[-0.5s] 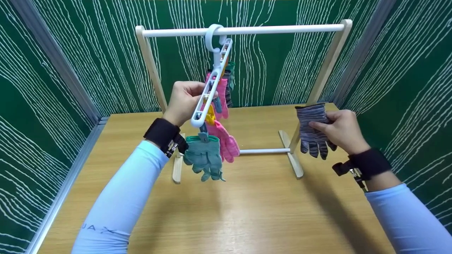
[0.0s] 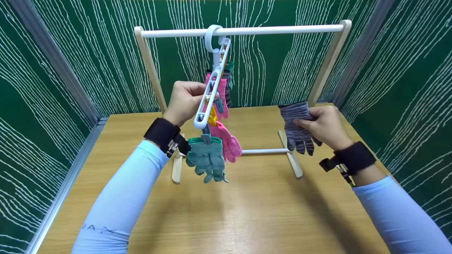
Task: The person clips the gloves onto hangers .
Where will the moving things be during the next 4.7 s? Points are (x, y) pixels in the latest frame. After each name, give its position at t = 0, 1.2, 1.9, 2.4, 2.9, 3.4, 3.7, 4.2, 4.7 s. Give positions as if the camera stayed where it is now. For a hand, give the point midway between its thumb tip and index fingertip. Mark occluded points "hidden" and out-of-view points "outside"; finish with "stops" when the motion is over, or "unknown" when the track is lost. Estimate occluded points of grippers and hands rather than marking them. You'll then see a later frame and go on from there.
grey striped knit glove: (298, 128) (261, 127) (247, 128) (241, 127) (238, 125) (238, 125) (238, 125) (238, 124) (242, 124)
right hand: (304, 119) (267, 119) (251, 122) (244, 121) (243, 120) (242, 119) (242, 120) (243, 120) (246, 119)

